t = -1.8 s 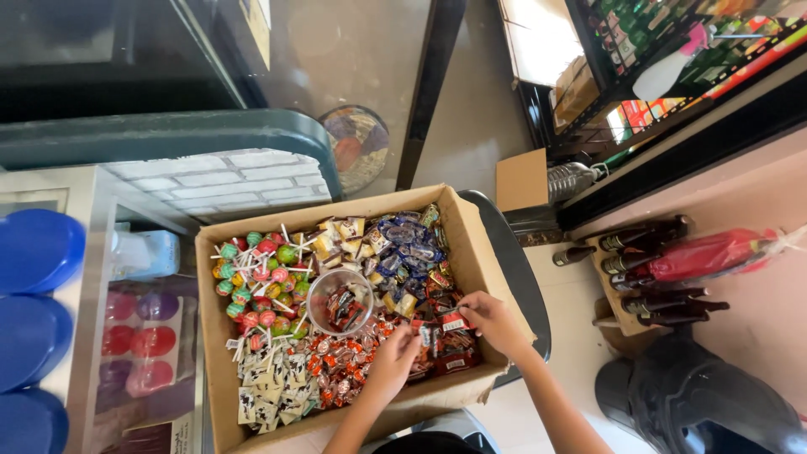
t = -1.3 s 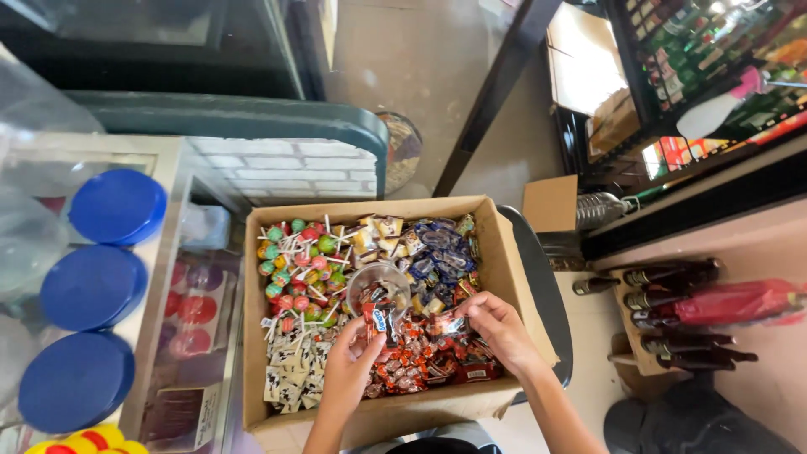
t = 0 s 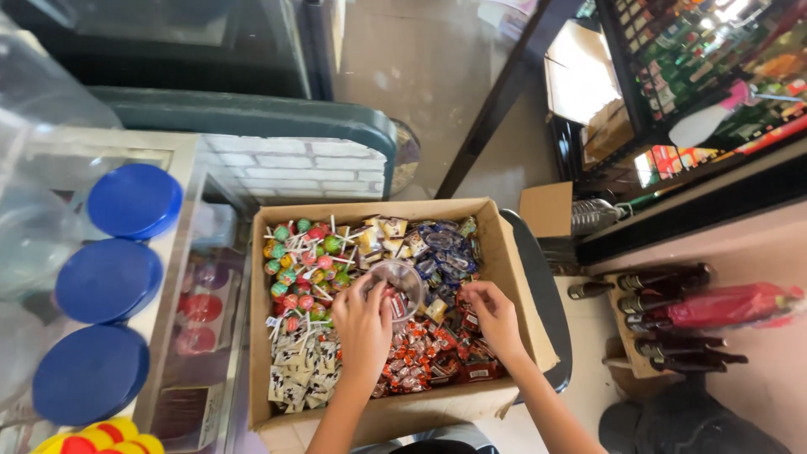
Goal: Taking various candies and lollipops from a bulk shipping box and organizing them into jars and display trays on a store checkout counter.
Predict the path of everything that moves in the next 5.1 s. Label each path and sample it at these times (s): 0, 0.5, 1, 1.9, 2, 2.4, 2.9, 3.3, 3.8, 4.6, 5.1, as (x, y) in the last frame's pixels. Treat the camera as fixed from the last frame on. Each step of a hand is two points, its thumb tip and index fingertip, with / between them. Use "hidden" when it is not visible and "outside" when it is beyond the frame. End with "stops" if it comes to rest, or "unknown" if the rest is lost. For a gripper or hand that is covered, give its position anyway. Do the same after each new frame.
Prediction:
red and black wrapped candy: hidden hidden (499, 340) (497, 315) (491, 315) (448, 301) hidden hidden hidden hidden hidden
red and black wrapped candy: hidden hidden hidden (449, 327) (437, 321) (390, 304) hidden hidden hidden hidden hidden
red and black wrapped candy: hidden hidden hidden hidden hidden hidden hidden hidden hidden (463, 329) (474, 316)
left hand: (389, 303)/(382, 287) (459, 353)/(463, 340) (465, 332)/(464, 318) (440, 337)/(434, 328) (432, 335)/(424, 323) (385, 303)/(382, 297) (378, 318)/(377, 308) (451, 352)/(454, 345) (451, 367)/(452, 344) (450, 332)/(448, 333) (461, 328)/(462, 318)
right hand: (470, 294)/(466, 289) (486, 357)/(487, 348) (509, 340)/(504, 338) (507, 323)/(512, 293) (500, 323)/(506, 292) (467, 301)/(465, 284) (425, 281)/(427, 264) (485, 322)/(482, 312) (477, 357)/(472, 334) (511, 312)/(500, 305) (505, 312)/(495, 308)

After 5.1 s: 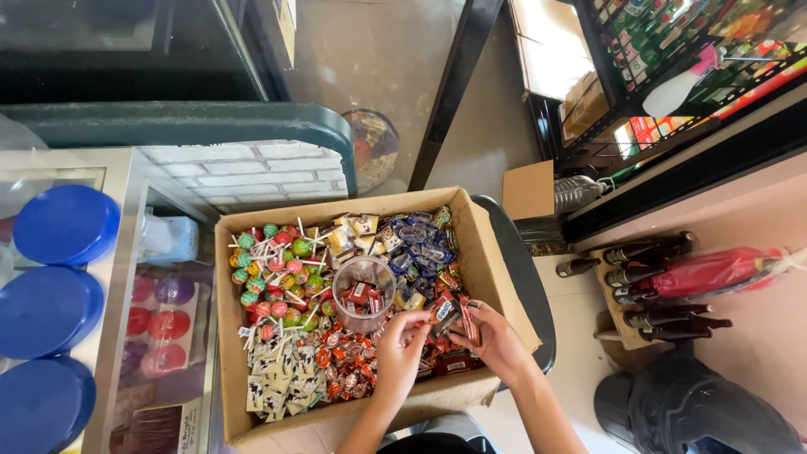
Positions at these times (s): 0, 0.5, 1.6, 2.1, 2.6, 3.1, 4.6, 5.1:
red and black wrapped candy: (443, 314) (370, 291) hidden hidden hidden hidden hidden hidden
red and black wrapped candy: (469, 320) (441, 296) hidden hidden hidden hidden hidden hidden
red and black wrapped candy: hidden hidden hidden hidden (437, 338) (366, 318) hidden hidden
red and black wrapped candy: hidden hidden hidden (454, 341) (473, 313) (434, 294) hidden hidden
left hand: (429, 328)/(429, 317) (359, 307)/(357, 293) (429, 356)/(431, 346) (424, 352)/(428, 343) (423, 340)/(419, 334) (353, 329)/(352, 327) (431, 340)/(438, 329) (450, 330)/(450, 325)
right hand: (474, 308)/(464, 304) (462, 291)/(452, 288) (458, 364)/(455, 353) (463, 343)/(461, 337) (491, 315)/(488, 307) (451, 296)/(448, 283) (464, 360)/(459, 337) (466, 328)/(469, 324)

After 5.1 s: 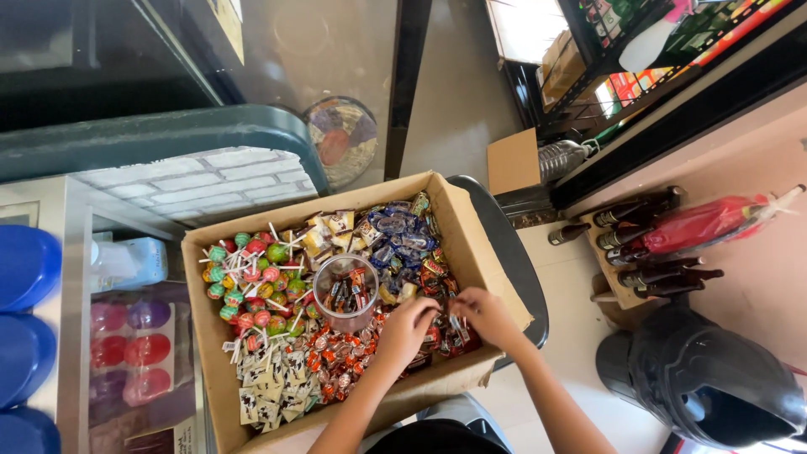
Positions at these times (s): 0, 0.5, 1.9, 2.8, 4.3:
red and black wrapped candy: (435, 322) (395, 324) (354, 286) hidden hidden
red and black wrapped candy: (455, 320) (432, 288) hidden hidden hidden
left hand: (437, 316)/(436, 312) (390, 341)/(392, 336) (339, 270)/(344, 263) (417, 339)/(420, 333) (423, 311)/(422, 299)
right hand: (454, 312)/(457, 307) (450, 278)/(442, 283) (431, 277)/(428, 271) (430, 287)/(428, 267) (446, 311)/(456, 281)

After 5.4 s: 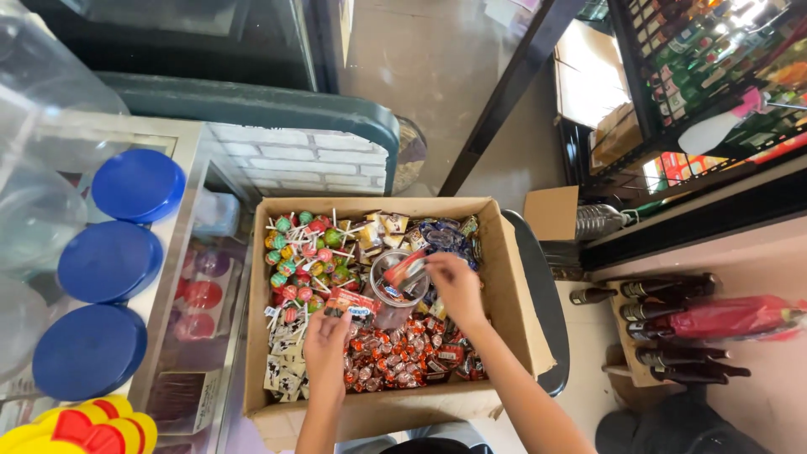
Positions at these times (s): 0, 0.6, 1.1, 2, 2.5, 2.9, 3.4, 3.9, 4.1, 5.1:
red and black wrapped candy: (353, 305) (402, 282) hidden hidden hidden hidden hidden hidden hidden hidden
red and black wrapped candy: hidden hidden hidden (491, 339) (493, 326) (461, 298) (393, 273) hidden hidden hidden
red and black wrapped candy: hidden hidden hidden hidden (464, 346) (404, 333) (358, 321) (390, 275) (397, 275) hidden
left hand: (346, 318)/(338, 313) (398, 265)/(393, 262) (436, 292)/(442, 277) (451, 356)/(451, 332) (461, 348)/(453, 344) (393, 339)/(390, 337) (343, 330)/(340, 329) (387, 261)/(389, 258) (387, 264)/(389, 267) (446, 361)/(452, 352)
right hand: (432, 266)/(432, 257) (448, 281)/(444, 275) (471, 321)/(467, 313) (493, 348)/(491, 340) (502, 330)/(500, 315) (477, 292)/(472, 287) (400, 273)/(392, 253) (443, 278)/(437, 268) (451, 283)/(445, 273) (471, 344)/(462, 330)

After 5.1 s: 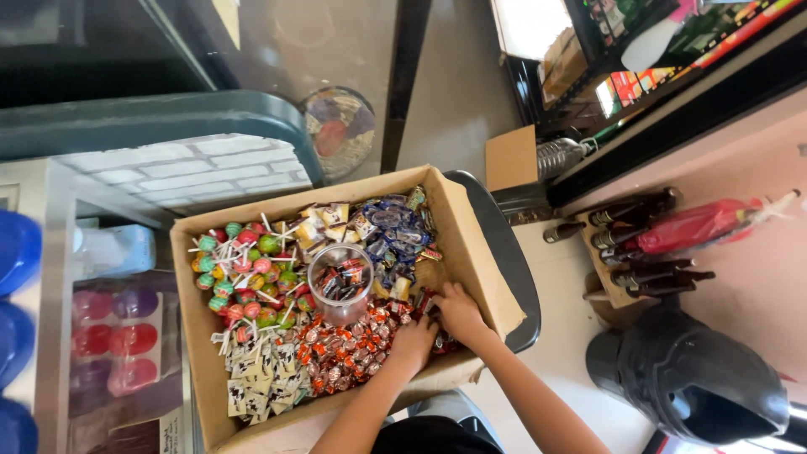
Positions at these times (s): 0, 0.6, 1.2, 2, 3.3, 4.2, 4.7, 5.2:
red and black wrapped candy: hidden (449, 301) (416, 281) (344, 268) hidden hidden hidden hidden
red and black wrapped candy: hidden (427, 312) (376, 315) (311, 281) hidden hidden hidden hidden
red and black wrapped candy: hidden hidden hidden hidden hidden (451, 308) (452, 292) (417, 264)
red and black wrapped candy: hidden hidden hidden hidden hidden hidden (409, 307) (357, 312)
left hand: (426, 338)/(431, 328) (441, 333)/(435, 323) (379, 332)/(363, 307) (311, 284)/(302, 268) (424, 314)/(425, 310) (426, 310)/(425, 287) (405, 310)/(405, 289) (365, 320)/(360, 306)
right hand: (447, 318)/(436, 305) (457, 305)/(450, 298) (430, 287)/(425, 277) (352, 272)/(345, 264) (439, 315)/(444, 299) (445, 309)/(443, 300) (455, 279)/(448, 277) (436, 256)/(430, 253)

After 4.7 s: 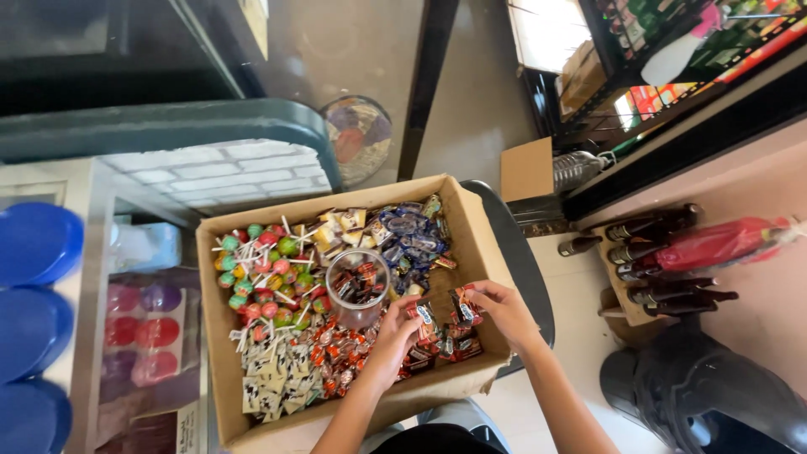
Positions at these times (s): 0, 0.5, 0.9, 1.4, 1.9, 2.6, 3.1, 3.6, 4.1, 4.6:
red and black wrapped candy: (467, 305) (433, 276) (355, 269) hidden hidden hidden hidden hidden hidden hidden
red and black wrapped candy: (424, 319) (372, 322) (337, 314) (337, 272) hidden hidden hidden hidden hidden hidden
red and black wrapped candy: hidden hidden hidden hidden hidden (460, 321) (480, 321) (418, 273) hidden hidden
red and black wrapped candy: hidden hidden hidden hidden hidden hidden (463, 331) (386, 323) (328, 278) (357, 269)
left hand: (420, 322)/(419, 301) (380, 330)/(375, 315) (339, 321)/(336, 317) (334, 276)/(325, 266) (363, 281)/(359, 284) (443, 339)/(445, 321) (452, 345)/(454, 331) (382, 327)/(378, 318) (325, 292)/(314, 286) (341, 270)/(340, 269)
right hand: (470, 293)/(463, 290) (452, 269)/(447, 265) (363, 257)/(360, 248) (379, 269)/(372, 261) (433, 282)/(428, 275) (473, 344)/(464, 343) (484, 316)/(480, 314) (435, 261)/(428, 259) (371, 275)/(363, 268) (391, 269)/(387, 261)

